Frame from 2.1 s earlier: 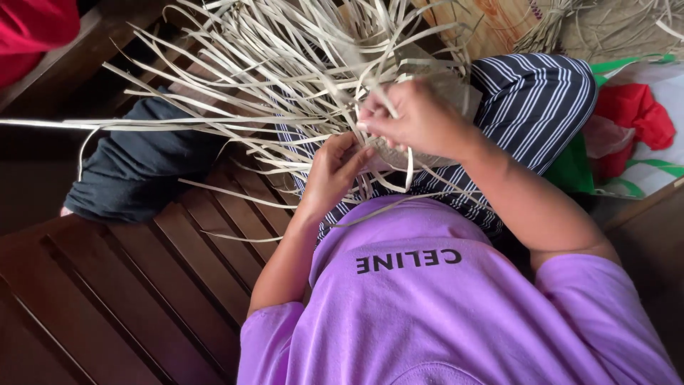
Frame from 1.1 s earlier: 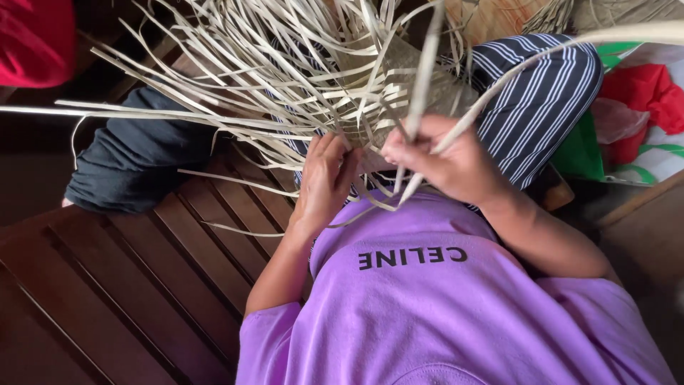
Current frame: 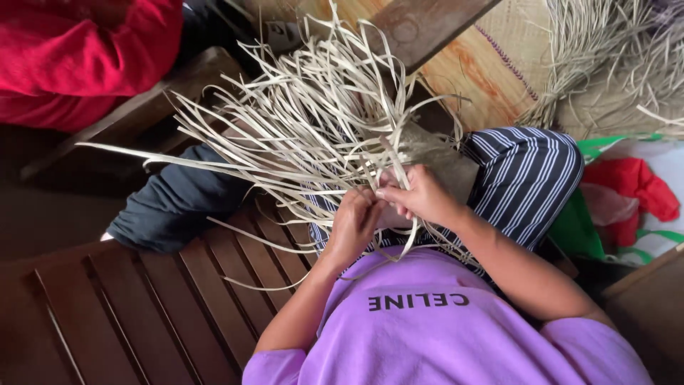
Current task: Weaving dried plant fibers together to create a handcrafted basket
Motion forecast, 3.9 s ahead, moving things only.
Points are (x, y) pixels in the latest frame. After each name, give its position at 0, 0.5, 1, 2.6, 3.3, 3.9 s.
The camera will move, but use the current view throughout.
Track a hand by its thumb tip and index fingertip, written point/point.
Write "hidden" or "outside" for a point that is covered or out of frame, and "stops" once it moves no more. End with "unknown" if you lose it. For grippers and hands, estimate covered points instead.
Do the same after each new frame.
left hand: (387, 205)/(375, 211) (384, 204)/(378, 216) (391, 201)/(387, 205) (384, 198)/(373, 193) (384, 198)/(381, 193) (379, 181)/(375, 165)
right hand: (378, 194)/(387, 199) (382, 233)/(392, 226) (395, 204)/(404, 225) unknown

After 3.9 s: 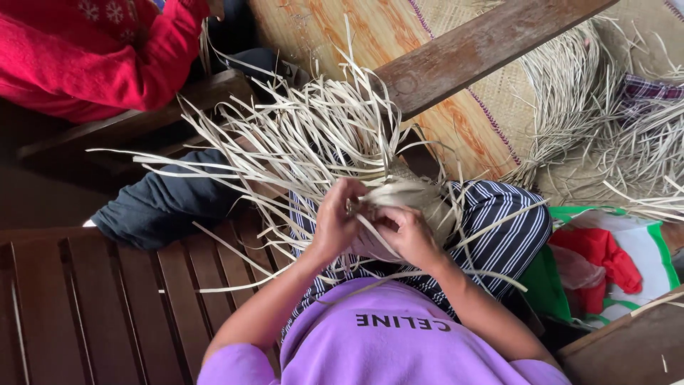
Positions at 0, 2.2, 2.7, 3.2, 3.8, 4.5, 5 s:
partly woven basket with loose pale fiber strips: (372, 187) (376, 196) (369, 201) (365, 204) (367, 201) (378, 201) (389, 205)
left hand: (366, 210)/(364, 193) (343, 231)/(338, 224) (338, 228)/(334, 233) (346, 241)/(345, 239) (349, 240)/(344, 233) (365, 230)/(344, 236) (371, 240)/(351, 249)

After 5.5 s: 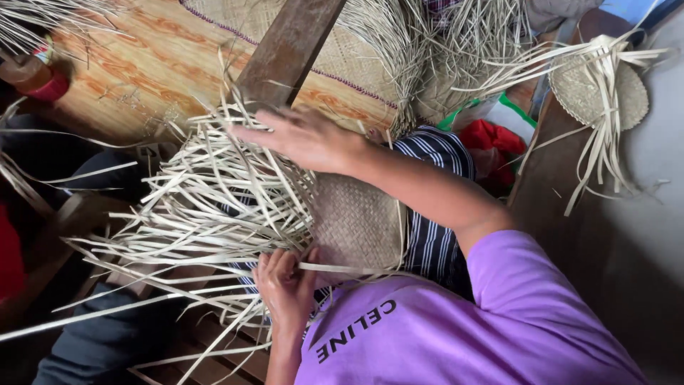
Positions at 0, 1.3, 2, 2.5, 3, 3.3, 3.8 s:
partly woven basket with loose pale fiber strips: (315, 219) (305, 208) (283, 219) (282, 223) (279, 223) (280, 221) (294, 193)
left hand: (320, 254)/(304, 274) (299, 244)/(299, 237) (271, 268)/(263, 267) (266, 260)/(272, 268) (276, 266)/(278, 264) (272, 263)/(273, 263) (285, 247)/(281, 249)
right hand: (299, 131)/(239, 131) (351, 226)/(339, 215) (281, 236)/(281, 238) (297, 231)/(300, 236) (272, 265)/(273, 267) (286, 255)/(285, 257) (306, 268)/(315, 262)

